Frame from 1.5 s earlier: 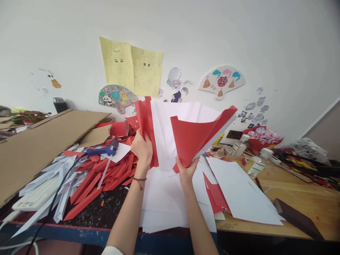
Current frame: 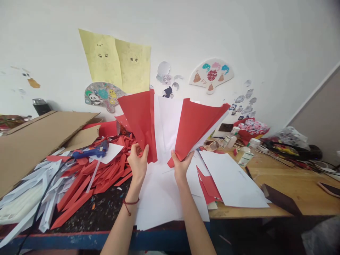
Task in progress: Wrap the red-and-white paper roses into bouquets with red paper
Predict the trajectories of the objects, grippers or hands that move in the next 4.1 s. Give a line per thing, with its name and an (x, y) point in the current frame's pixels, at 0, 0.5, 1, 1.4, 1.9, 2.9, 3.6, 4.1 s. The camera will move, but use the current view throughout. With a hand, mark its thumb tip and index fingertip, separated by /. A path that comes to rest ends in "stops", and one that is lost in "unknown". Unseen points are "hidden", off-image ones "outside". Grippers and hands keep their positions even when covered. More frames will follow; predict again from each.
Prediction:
red and white paper bouquet wrapper: (166, 130) (165, 129) (163, 127) (174, 130) (172, 131) (185, 152) (185, 152) (184, 133)
left hand: (148, 147)/(144, 146) (147, 148)/(147, 147) (144, 146)/(141, 151) (150, 148)/(148, 150) (149, 147)/(147, 149) (161, 161)/(163, 163) (167, 158)/(163, 162) (163, 145)/(164, 141)
right hand: (174, 150)/(189, 143) (172, 151)/(188, 142) (172, 151)/(188, 142) (170, 152)/(183, 143) (169, 153)/(185, 143) (182, 169)/(195, 167) (183, 170)/(197, 168) (181, 154)/(191, 144)

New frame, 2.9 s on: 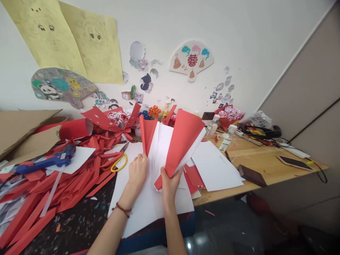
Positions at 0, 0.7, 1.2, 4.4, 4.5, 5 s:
red and white paper bouquet wrapper: (167, 147) (167, 147) (162, 128) (144, 112) (143, 113) (141, 127)
left hand: (142, 160)/(145, 161) (148, 156)/(144, 160) (138, 145)/(140, 139) (117, 135)/(115, 131) (116, 134)/(116, 131) (123, 135)/(124, 133)
right hand: (164, 166)/(178, 161) (164, 168)/(180, 162) (159, 152)/(171, 139) (155, 141)/(161, 136) (155, 141)/(160, 137) (155, 143)/(161, 139)

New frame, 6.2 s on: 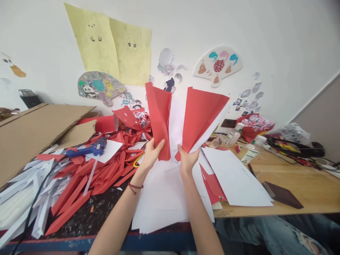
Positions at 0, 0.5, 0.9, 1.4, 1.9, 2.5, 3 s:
red and white paper bouquet wrapper: (178, 126) (177, 144) (185, 143) (183, 145) (180, 144) (185, 144) (184, 143)
left hand: (165, 141)/(165, 136) (164, 151)/(161, 151) (173, 155)/(171, 162) (168, 162)/(166, 165) (167, 161)/(165, 163) (175, 164)/(172, 160) (175, 162)/(170, 159)
right hand: (181, 144)/(197, 140) (181, 160)/(194, 155) (177, 163)/(193, 160) (174, 165)/(191, 160) stops

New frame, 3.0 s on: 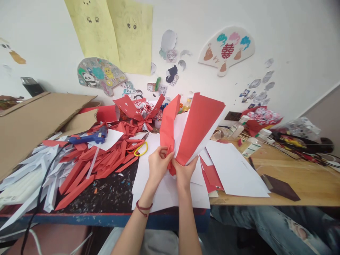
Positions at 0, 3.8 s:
left hand: (174, 152)/(169, 149) (115, 167)/(116, 158)

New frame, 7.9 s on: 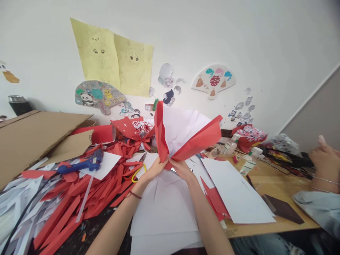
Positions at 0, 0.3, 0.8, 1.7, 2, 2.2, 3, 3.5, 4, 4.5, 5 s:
red and white paper bouquet wrapper: (180, 135) (177, 134) (179, 137) (260, 140) (255, 137) (240, 131) (189, 135) (194, 138) (186, 134) (181, 135) (184, 142)
bunch of red-and-white paper roses: hidden hidden hidden hidden (175, 139) (172, 133) (178, 115) (190, 119) (182, 114) (173, 111) (173, 120)
left hand: (169, 156)/(171, 154) (173, 160)/(172, 150) (180, 168)/(176, 152) unknown
right hand: (169, 158)/(168, 152) (174, 154)/(174, 147) (170, 158)/(168, 152) (225, 157)/(227, 148) (222, 153)/(225, 146) (211, 146)/(215, 140) (175, 145)/(174, 140) (173, 147)/(171, 142) (170, 149)/(169, 143) (177, 147)/(172, 142) (170, 154)/(169, 147)

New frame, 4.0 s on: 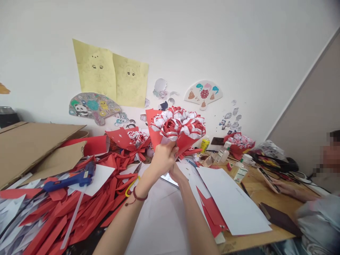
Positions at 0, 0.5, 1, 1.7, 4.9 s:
red and white paper bouquet wrapper: (181, 143) (176, 145) (180, 151) (171, 148) (175, 149)
bunch of red-and-white paper roses: (176, 125) (168, 122) (168, 130) (166, 123) (181, 134)
left hand: (176, 149)/(174, 154) (167, 145)/(167, 147) (163, 150)/(167, 151) (165, 145)/(166, 148) (166, 154)/(164, 156)
right hand: (166, 159)/(164, 152) (172, 156)/(167, 151) (166, 164)/(165, 157) (172, 165)/(164, 161) (163, 163)/(164, 157)

